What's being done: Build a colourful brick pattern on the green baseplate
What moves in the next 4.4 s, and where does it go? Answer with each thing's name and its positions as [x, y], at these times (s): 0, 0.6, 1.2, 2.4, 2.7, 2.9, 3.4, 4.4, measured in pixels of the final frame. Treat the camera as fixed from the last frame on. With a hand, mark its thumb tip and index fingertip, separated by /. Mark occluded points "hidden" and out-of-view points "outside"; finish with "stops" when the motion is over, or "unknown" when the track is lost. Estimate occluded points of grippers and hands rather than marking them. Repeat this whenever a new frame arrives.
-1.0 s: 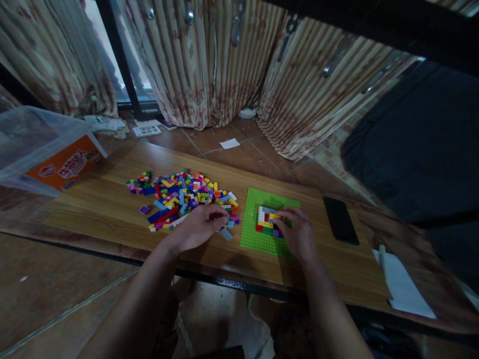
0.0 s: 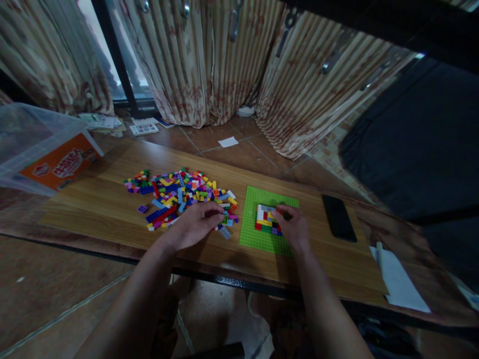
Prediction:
long pale blue brick: [225, 232] [225, 232] [225, 232] [225, 232] [225, 232] [225, 231] [268, 218] [274, 217]
left hand: [224, 218]/[226, 217] [223, 219]/[224, 217] [222, 216]/[225, 216] [213, 218]/[218, 212] [210, 219]/[218, 214] [211, 218]/[218, 215] [213, 214]/[218, 213] [213, 213]/[217, 213]
right hand: [272, 211]/[276, 208] [273, 211]/[275, 209] [272, 212]/[274, 210] [282, 208]/[280, 206] [236, 230]/[235, 223] [222, 237]/[221, 228] [268, 223]/[265, 217] [276, 212]/[279, 207]

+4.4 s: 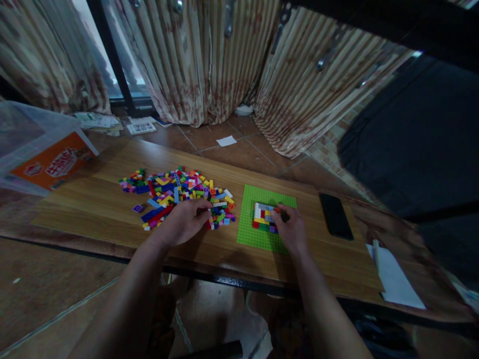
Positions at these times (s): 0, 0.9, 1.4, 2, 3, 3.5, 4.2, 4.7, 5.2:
lime green brick: hidden hidden hidden [230, 218] [247, 226] [264, 213] stops
left hand: [210, 212]/[213, 212] [210, 212]/[215, 211] [215, 217]/[218, 213] [227, 221]/[231, 222] [241, 227]/[249, 217] [232, 221]/[239, 221] stops
right hand: [273, 210]/[276, 206] [272, 213]/[274, 208] [273, 213]/[268, 207] [268, 215]/[263, 211] [249, 232]/[249, 222] [263, 217]/[261, 211] [263, 217]/[261, 211] [264, 217]/[260, 210] [269, 212]/[266, 206]

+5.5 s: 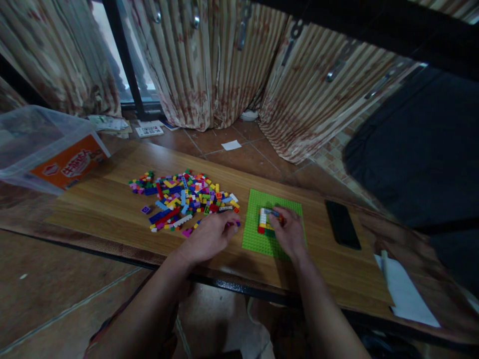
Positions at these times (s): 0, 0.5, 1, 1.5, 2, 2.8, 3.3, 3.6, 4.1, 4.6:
red brick: hidden hidden hidden hidden hidden [219, 203] [255, 240] [281, 232] stops
left hand: [236, 227]/[241, 226] [236, 228]/[242, 227] [218, 211]/[224, 208] [208, 208]/[213, 206] [201, 209]/[208, 206] [217, 207]/[221, 204] [257, 235]/[254, 246] [256, 237]/[249, 248] [251, 234]/[248, 244] [248, 234]/[248, 241]
right hand: [271, 215]/[271, 209] [268, 215]/[270, 211] [287, 208]/[281, 208] [306, 208]/[294, 209] [300, 207]/[290, 210] [299, 208]/[291, 209] [254, 246]/[250, 239] [281, 237]/[280, 231] [278, 233]/[278, 231] [288, 223]/[288, 218]

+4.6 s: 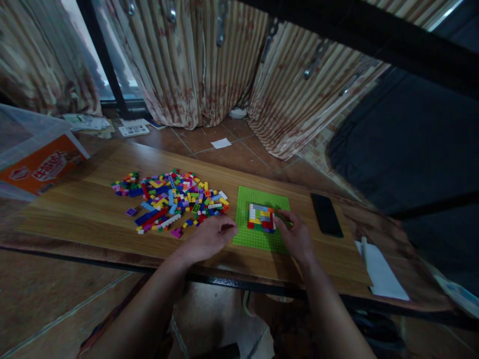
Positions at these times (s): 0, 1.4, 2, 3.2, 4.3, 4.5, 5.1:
small light blue brick: [223, 226] [223, 226] [223, 226] [224, 228] [258, 218] stops
left hand: [237, 230]/[237, 237] [228, 221]/[232, 225] [218, 212]/[220, 216] [202, 204]/[206, 203] stops
right hand: [276, 218]/[276, 212] [298, 210]/[289, 211] [307, 208]/[296, 210] [223, 230]/[218, 228] [258, 221]/[256, 219] [257, 221]/[256, 219] [269, 212]/[269, 206]

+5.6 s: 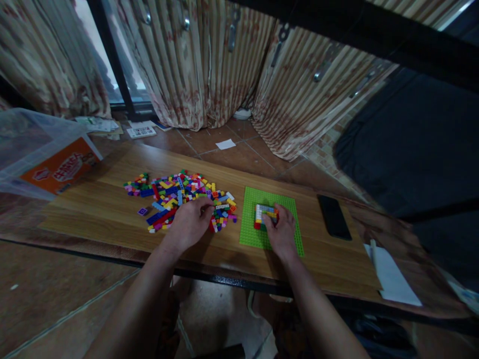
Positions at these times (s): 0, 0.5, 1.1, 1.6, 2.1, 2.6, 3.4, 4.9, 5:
small purple brick: [234, 219] [234, 219] [234, 219] [234, 219] [235, 217] [234, 222] [271, 223] stops
left hand: [212, 207]/[215, 206] [217, 211]/[220, 212] [211, 207]/[215, 207] [210, 207]/[214, 207] [217, 213]/[220, 212] [233, 223]/[237, 229] [233, 221]/[237, 221] [231, 224]/[233, 228] [231, 224]/[233, 230]
right hand: [266, 215]/[274, 205] [265, 215]/[272, 204] [292, 209]/[289, 203] [237, 225]/[237, 219] [237, 221]/[233, 215] [235, 228]/[233, 217] [274, 220]/[273, 222] [277, 224]/[270, 226] [277, 223]/[269, 225]

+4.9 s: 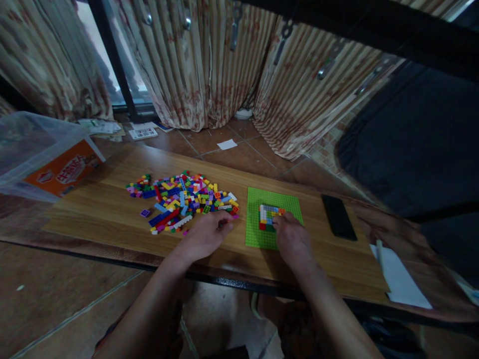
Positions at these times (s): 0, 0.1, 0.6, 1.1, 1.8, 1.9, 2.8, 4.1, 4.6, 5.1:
left hand: [233, 225]/[236, 229] [234, 225]/[235, 231] [234, 225]/[234, 232] [231, 226]/[232, 233] [231, 227]/[232, 233] [231, 227]/[232, 233] [230, 226]/[232, 231] [192, 198]/[197, 198] [195, 202]/[198, 203] [201, 206]/[205, 208]
right hand: [280, 225]/[273, 227] [280, 224]/[272, 226] [278, 224]/[272, 226] [275, 223]/[270, 225] [277, 219]/[281, 216] [276, 220]/[280, 217] [311, 207]/[311, 209] [225, 242]/[220, 237] [213, 230]/[213, 222] [223, 226]/[215, 222]

